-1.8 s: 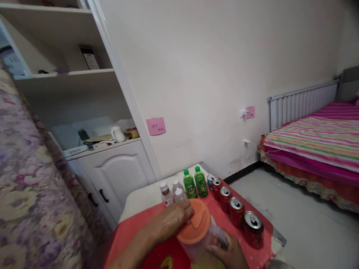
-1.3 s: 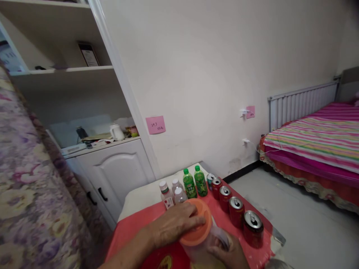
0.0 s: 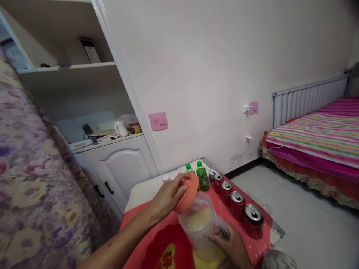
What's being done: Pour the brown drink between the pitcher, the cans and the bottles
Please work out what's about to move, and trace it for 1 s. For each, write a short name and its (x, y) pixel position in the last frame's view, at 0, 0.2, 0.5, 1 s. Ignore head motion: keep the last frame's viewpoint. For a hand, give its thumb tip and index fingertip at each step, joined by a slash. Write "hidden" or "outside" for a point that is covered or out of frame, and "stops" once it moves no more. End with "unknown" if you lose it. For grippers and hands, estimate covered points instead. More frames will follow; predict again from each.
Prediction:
orange pitcher lid: (187, 193) (168, 212) (153, 267) outside
left hand: (187, 185)/(191, 179) (164, 206)/(167, 197) (148, 260)/(155, 247) outside/(153, 262)
right hand: (211, 236)/(215, 236) (213, 236)/(216, 228) (218, 239)/(223, 225) (224, 243)/(228, 228)

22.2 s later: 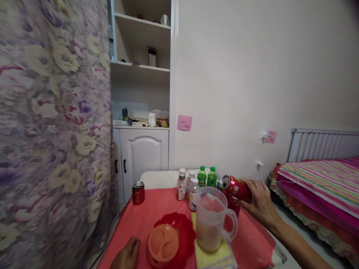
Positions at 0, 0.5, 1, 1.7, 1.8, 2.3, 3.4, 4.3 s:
red can with yellow lettering: (237, 188) (230, 186) (228, 184) (228, 180) (228, 179) (229, 175) (229, 172) (224, 176)
right hand: (242, 198)/(240, 182) (239, 193)/(234, 179) (237, 190)/(230, 176) (238, 183)/(231, 170) (238, 182)/(230, 169) (238, 178)/(231, 166) (239, 174)/(231, 162) (233, 176)/(225, 166)

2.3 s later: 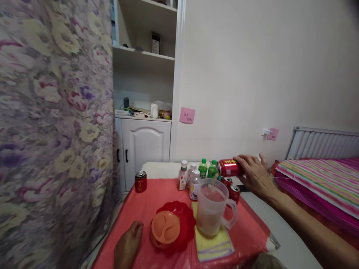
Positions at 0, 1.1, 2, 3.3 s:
red can with yellow lettering: (231, 167) (232, 164) (226, 168) (220, 180)
right hand: (240, 171)/(234, 159) (241, 166)/(235, 155) (236, 169)/(228, 158) (226, 178)/(217, 170)

